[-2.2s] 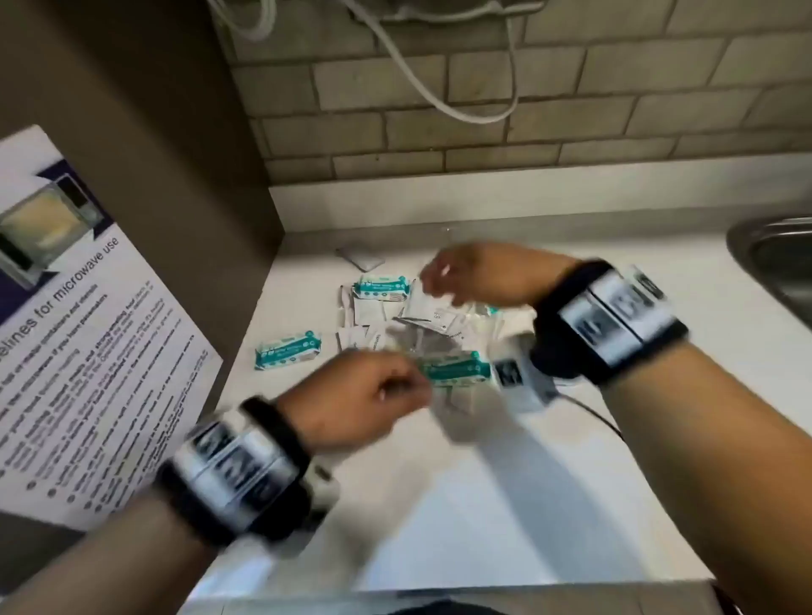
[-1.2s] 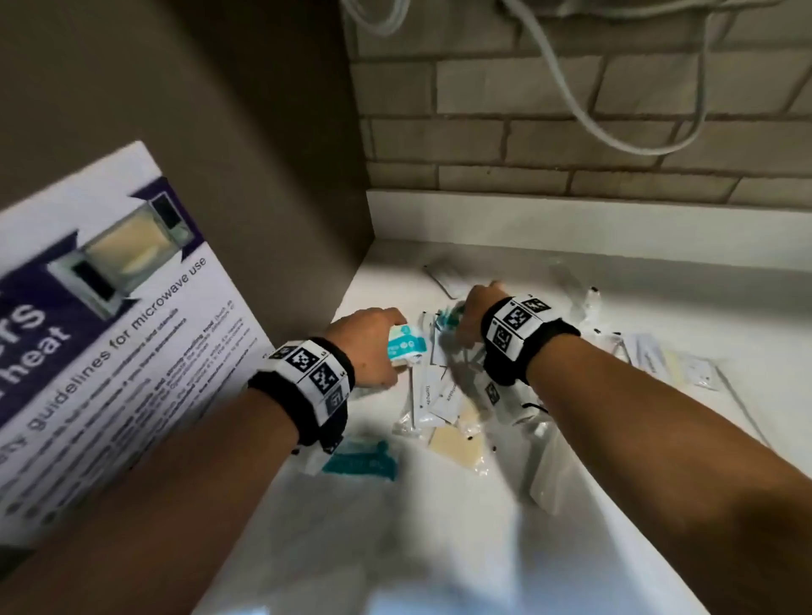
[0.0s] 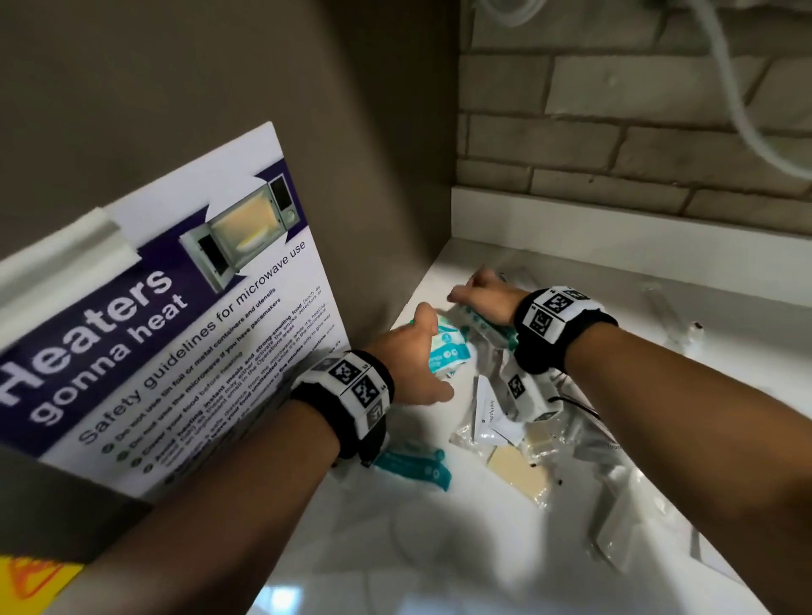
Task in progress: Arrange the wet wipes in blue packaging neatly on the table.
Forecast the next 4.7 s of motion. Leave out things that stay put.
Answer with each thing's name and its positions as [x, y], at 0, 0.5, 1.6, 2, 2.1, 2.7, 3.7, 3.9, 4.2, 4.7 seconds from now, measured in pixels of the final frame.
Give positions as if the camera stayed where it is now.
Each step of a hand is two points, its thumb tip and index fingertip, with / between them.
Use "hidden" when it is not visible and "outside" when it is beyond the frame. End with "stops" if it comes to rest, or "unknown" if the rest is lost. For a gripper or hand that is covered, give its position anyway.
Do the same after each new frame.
blue wet wipe packet: [414, 467] [414, 467] [414, 467] [423, 474] [424, 470] [416, 420] [427, 425] stops
blue wet wipe packet: [448, 353] [421, 396] [433, 387] [410, 391] [410, 391] [410, 391] hidden hidden hidden hidden
blue wet wipe packet: [486, 327] [463, 306] [432, 307] [427, 315] [428, 314] [424, 315] stops
left hand: [445, 388]/[435, 335] [401, 393]/[419, 358] [454, 368]/[450, 327] [434, 474]/[403, 413] [434, 469]/[396, 423] [422, 412]/[390, 382] [453, 371]/[437, 330] [452, 369]/[437, 328] [453, 370]/[437, 328] [442, 407]/[430, 359]
right hand: [446, 294]/[467, 295] [460, 301]/[466, 283] [440, 311]/[446, 292] [417, 358]/[429, 310] [416, 359]/[430, 311] [421, 360]/[430, 315] [443, 318]/[433, 305] [444, 319]/[434, 306] [444, 319]/[436, 308] [436, 338]/[421, 323]

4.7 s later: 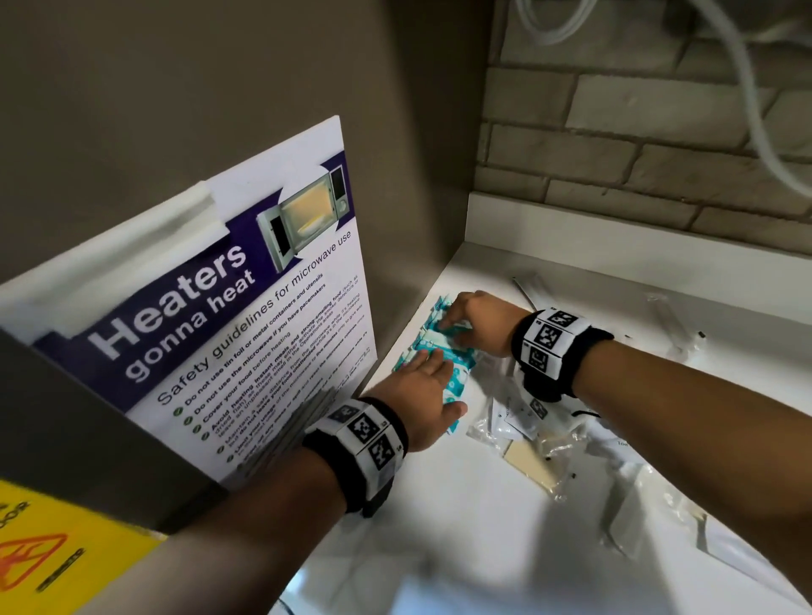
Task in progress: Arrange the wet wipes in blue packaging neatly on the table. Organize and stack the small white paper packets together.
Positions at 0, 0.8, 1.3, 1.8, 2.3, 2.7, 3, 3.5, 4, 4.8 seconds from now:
blue wet wipe packet: [449, 416] [448, 415] [423, 402] [416, 397] [422, 394] [424, 397] [434, 405] [419, 405] stops
blue wet wipe packet: hidden hidden [418, 379] [418, 376] [415, 369] [414, 368] [423, 372] [437, 380] [450, 387] hidden
blue wet wipe packet: [443, 306] [444, 306] [464, 310] stops
small white paper packet: hidden hidden hidden hidden hidden hidden hidden hidden [581, 347] [642, 321]
left hand: [462, 400]/[448, 354] [467, 398]/[452, 347] [447, 456]/[449, 415] [438, 447]/[437, 406] [442, 436]/[439, 395] [443, 429]/[440, 393] [450, 402]/[450, 393] [570, 325]/[566, 310] [567, 311]/[550, 313] [577, 304]/[583, 311]
right hand: [454, 335]/[438, 320] [445, 340]/[443, 330] [435, 375]/[424, 370] [437, 372]/[417, 363] [436, 372]/[416, 362] [438, 372]/[420, 364] [450, 366]/[434, 356] [634, 394]/[593, 364] [612, 341]/[592, 338] [684, 326]/[668, 327]

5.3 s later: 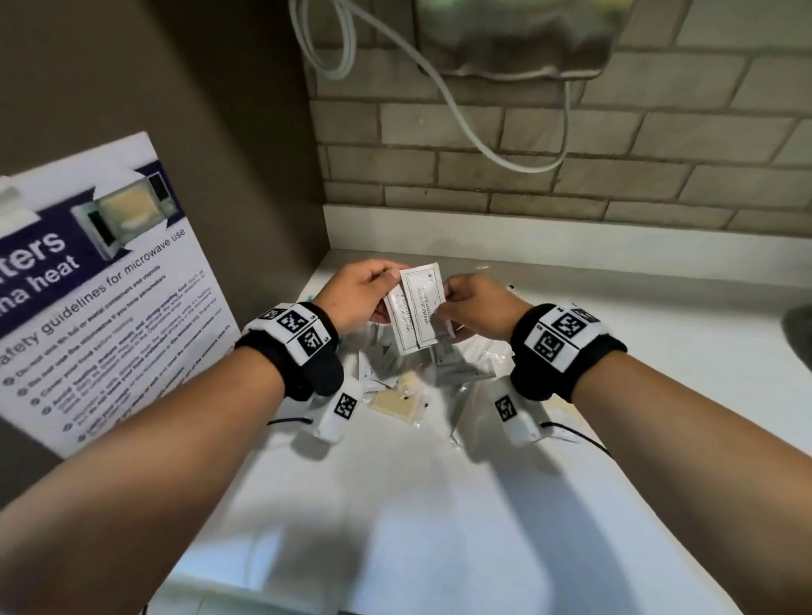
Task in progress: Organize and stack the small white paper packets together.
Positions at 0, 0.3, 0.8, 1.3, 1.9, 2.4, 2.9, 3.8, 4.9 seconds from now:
stack of white paper packets: [409, 317] [391, 299] [350, 243] [355, 272] [399, 279] [404, 279] [402, 282] [398, 284] [405, 263]
small white paper packet: hidden hidden hidden hidden hidden [446, 314] [455, 286] [443, 323] [437, 237]
left hand: [397, 270]/[410, 273] [391, 273]/[383, 274] [350, 240]/[360, 229] [351, 266]/[365, 253] [398, 269]/[413, 261] [404, 270]/[418, 261] [401, 273]/[413, 265] [396, 277]/[409, 272] [401, 213]/[430, 247]
right hand: [438, 314]/[434, 312] [407, 308]/[407, 303] [398, 311]/[395, 302] [395, 326]/[400, 299] [495, 305]/[494, 299] [467, 321]/[460, 309] [465, 312]/[465, 301] [446, 349]/[458, 332] [416, 248]/[432, 254]

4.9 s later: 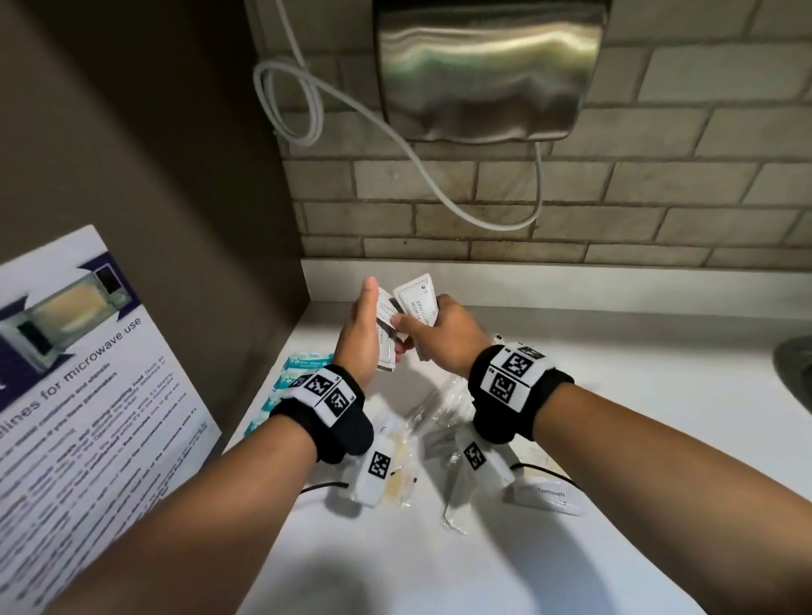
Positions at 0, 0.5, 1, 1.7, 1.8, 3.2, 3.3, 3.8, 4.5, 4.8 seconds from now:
stack of white paper packets: [386, 330] [380, 348] [417, 359] [466, 375] [469, 378] [365, 359] [344, 351] [343, 351] [395, 399] [386, 435]
small white paper packet: [417, 301] [409, 336] hidden hidden hidden hidden hidden hidden hidden hidden
soap bar in clear wrapper: [396, 483] [396, 483] [396, 483] [396, 483] [396, 483] [396, 483] [396, 483] [395, 488] [489, 525] hidden
left hand: [378, 280]/[411, 310] [383, 332]/[398, 325] [410, 315]/[436, 342] [478, 352]/[473, 358] [481, 360]/[467, 363] [365, 361]/[368, 349] [345, 352]/[346, 340] [345, 353]/[346, 343] [396, 408]/[398, 390] [391, 455]/[389, 424]
right hand: [396, 314]/[414, 317] [426, 325]/[420, 331] [431, 352]/[438, 357] [564, 392]/[565, 382] [562, 397]/[564, 381] [400, 362]/[406, 326] [393, 392]/[392, 356] [364, 467]/[364, 409] [435, 479]/[442, 416] [404, 464]/[403, 433]

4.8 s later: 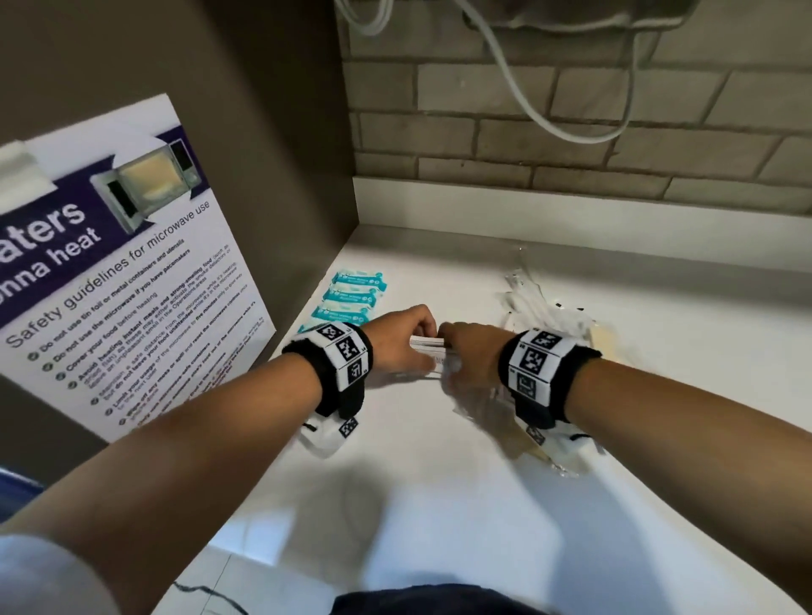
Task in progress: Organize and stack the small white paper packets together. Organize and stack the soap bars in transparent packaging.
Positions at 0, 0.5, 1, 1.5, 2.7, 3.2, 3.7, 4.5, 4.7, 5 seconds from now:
stack of white paper packets: [429, 349] [426, 360] [422, 358] [422, 360] [398, 358] [399, 356] [400, 356] [414, 360] stops
left hand: [433, 367]/[433, 338] [416, 373]/[414, 350] [406, 357]/[406, 332] [405, 361]/[405, 354] [386, 343]/[378, 347] [387, 381]/[402, 343] [384, 381]/[395, 351] [541, 391]/[536, 357] [536, 452]/[540, 403] [534, 453]/[547, 384]
right hand: [445, 377]/[445, 350] [437, 370]/[443, 356] [452, 360]/[446, 354] [453, 367]/[452, 356] [418, 366]/[424, 344] [422, 386]/[425, 363] [419, 384]/[422, 359] [578, 322]/[570, 308] [591, 340]/[584, 308] [581, 347]/[588, 312]

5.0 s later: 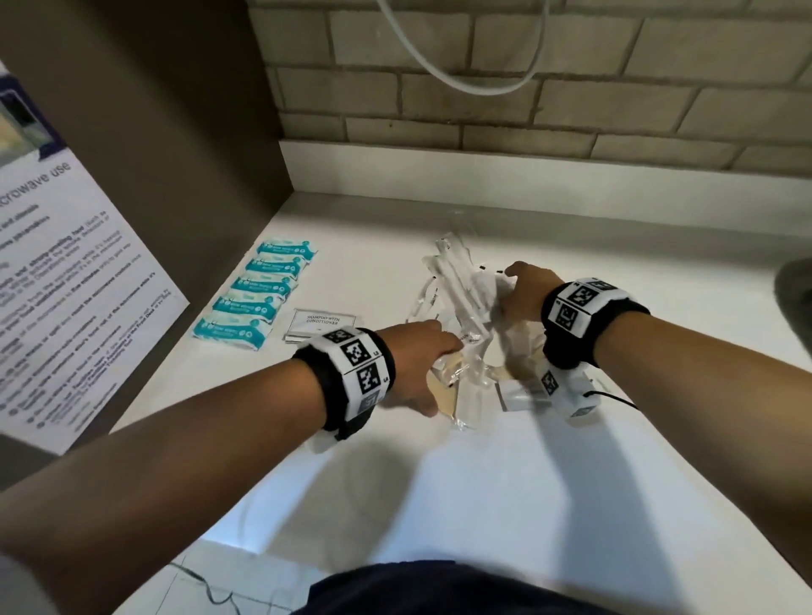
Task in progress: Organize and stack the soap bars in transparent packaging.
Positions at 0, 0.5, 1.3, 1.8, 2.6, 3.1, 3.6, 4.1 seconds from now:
soap bar in clear wrapper: hidden hidden [438, 262] [470, 300] [472, 297] [466, 303] [440, 312] [415, 315]
soap bar in clear wrapper: hidden hidden hidden [558, 368] [535, 376] [516, 400] [501, 376] [436, 325]
left hand: [437, 411]/[459, 345] [440, 378]/[449, 366] [404, 258]/[419, 244] [455, 290]/[452, 275] [455, 291]/[449, 273] [449, 297]/[445, 279] [425, 308]/[428, 286] [427, 304]/[427, 296]
right hand: [496, 308]/[508, 274] [508, 300]/[525, 267] [459, 255]/[456, 260] [529, 319]/[528, 317] [538, 363]/[516, 352] [513, 384]/[515, 380] [501, 381]/[491, 335] [417, 326]/[421, 293]

